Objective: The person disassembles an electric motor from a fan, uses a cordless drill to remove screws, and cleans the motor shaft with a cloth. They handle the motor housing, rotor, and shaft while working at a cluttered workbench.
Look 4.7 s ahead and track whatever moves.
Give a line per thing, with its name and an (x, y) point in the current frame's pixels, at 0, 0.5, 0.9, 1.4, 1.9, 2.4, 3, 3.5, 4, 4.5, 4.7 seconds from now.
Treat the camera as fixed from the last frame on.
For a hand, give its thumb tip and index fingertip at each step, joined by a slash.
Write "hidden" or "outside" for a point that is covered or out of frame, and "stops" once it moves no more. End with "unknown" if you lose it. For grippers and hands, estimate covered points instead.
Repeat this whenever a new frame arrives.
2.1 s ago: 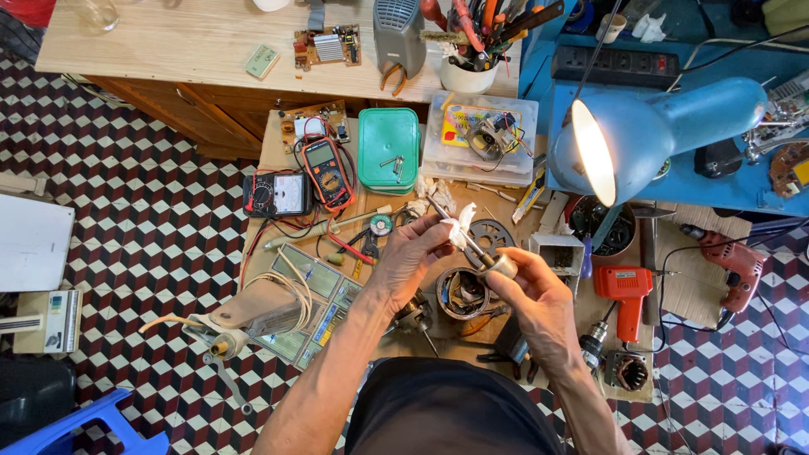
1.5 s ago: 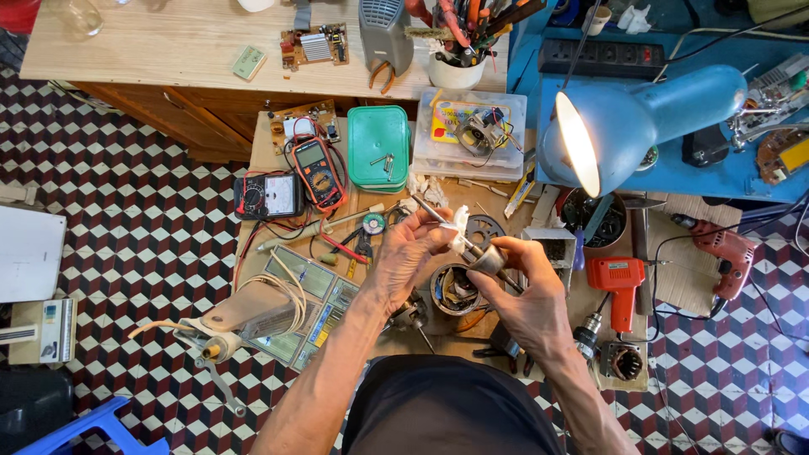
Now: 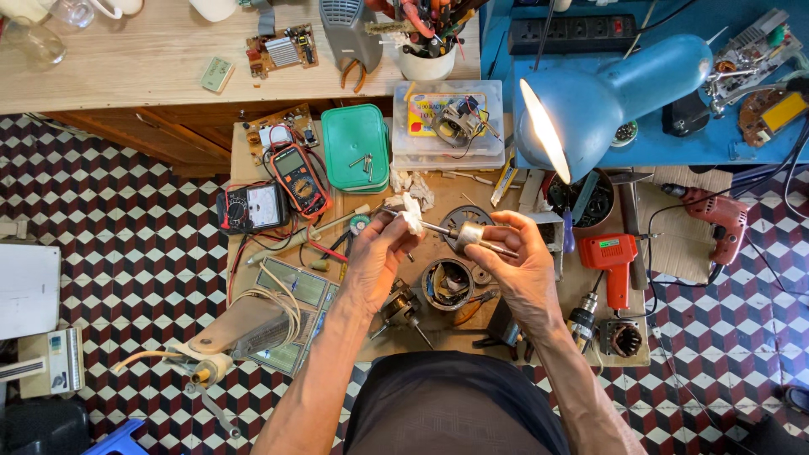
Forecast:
metal motor rotor with shaft: (466, 235) (461, 226) (466, 227) (466, 232) (461, 232) (456, 224) (462, 224) (476, 236) (496, 242) (548, 282) (541, 289)
crumpled white cleaning tissue: (411, 214) (398, 223) (402, 226) (402, 231) (398, 234) (399, 237) (404, 247) (404, 255) (362, 267) (409, 253) (435, 239)
left hand: (401, 218)/(407, 212) (393, 231)/(394, 222) (397, 234)/(399, 225) (397, 239)/(398, 234) (392, 244)/(391, 240) (393, 247)/(396, 241) (400, 257)/(401, 248) (408, 263)/(406, 253) (369, 272)/(367, 262) (403, 252)/(401, 255) (428, 240)/(430, 235)
right hand: (473, 253)/(492, 216) (482, 242)/(482, 217) (499, 235)/(494, 223) (494, 237)/(493, 228) (491, 241)/(488, 227) (464, 235)/(459, 214) (466, 231)/(460, 219) (480, 233)/(468, 230) (506, 243)/(497, 241) (559, 288)/(553, 283) (556, 292)/(550, 288)

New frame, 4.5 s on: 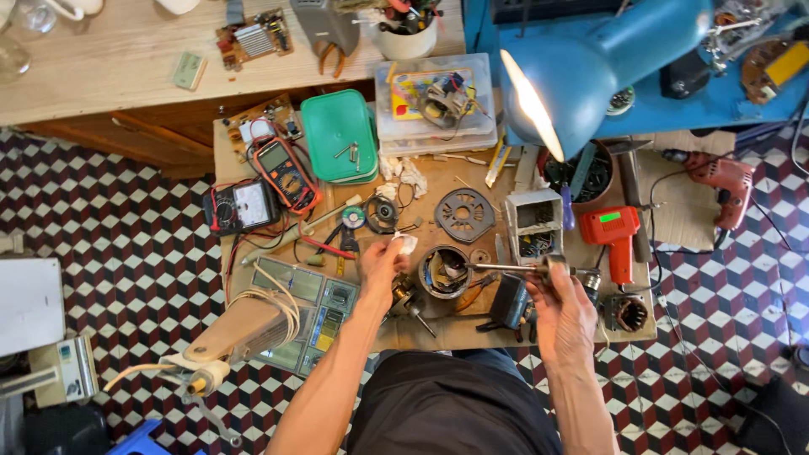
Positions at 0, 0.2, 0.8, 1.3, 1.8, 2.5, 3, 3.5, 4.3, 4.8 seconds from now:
metal motor rotor with shaft: (549, 267) (542, 274) (528, 263) (500, 252) (507, 254) (452, 266) (441, 288) (420, 281) (416, 288) (473, 327)
crumpled white cleaning tissue: (406, 243) (428, 226) (421, 200) (450, 186) stops
left hand: (399, 243)/(398, 246) (424, 229)/(425, 223) (425, 203)/(420, 204) (372, 249)/(374, 236) (493, 266)/(506, 261) (451, 270)/(439, 255) (452, 291)/(427, 269) (379, 288)/(386, 275) (400, 289)/(406, 277) (460, 315)/(470, 307)
right hand: (561, 272)/(554, 267) (557, 276)/(551, 272) (541, 262)/(530, 260) (512, 258)/(509, 257) (510, 269)/(512, 246) (506, 311)/(531, 267) (448, 317)/(458, 275) (427, 300)/(428, 274) (425, 308)/(425, 285) (481, 344)/(475, 317)

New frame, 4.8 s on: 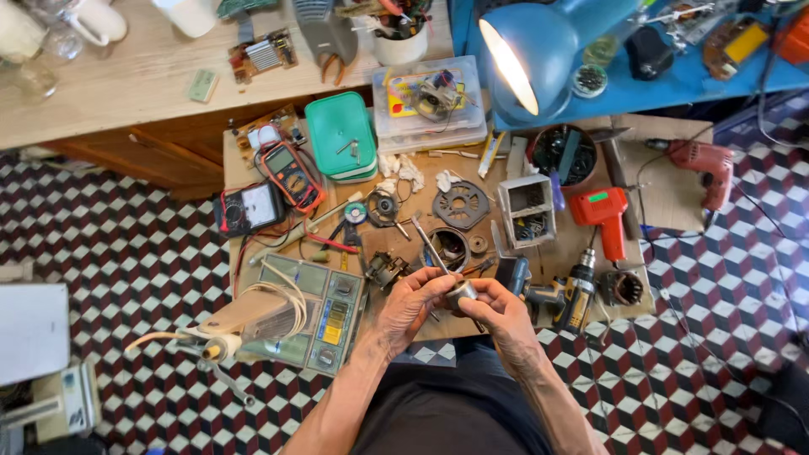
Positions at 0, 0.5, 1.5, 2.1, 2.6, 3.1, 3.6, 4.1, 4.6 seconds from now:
metal motor rotor with shaft: (458, 292) (519, 386) (424, 441) (332, 443) outside outside (449, 357) (429, 285) (372, 272)
left hand: (444, 279)/(453, 275) (498, 355)/(508, 359) (289, 426)/(304, 397) (233, 394)/(243, 367) (293, 404)/(313, 379) (375, 407)/(383, 389) (351, 304)/(354, 294) (376, 274)/(384, 263) (322, 347)/(325, 337)
right hand: (465, 303)/(459, 287) (546, 431)/(541, 407) outside/(429, 433) outside/(339, 437) outside outside (455, 371)/(451, 356) (428, 295)/(438, 285) (377, 278)/(381, 267)

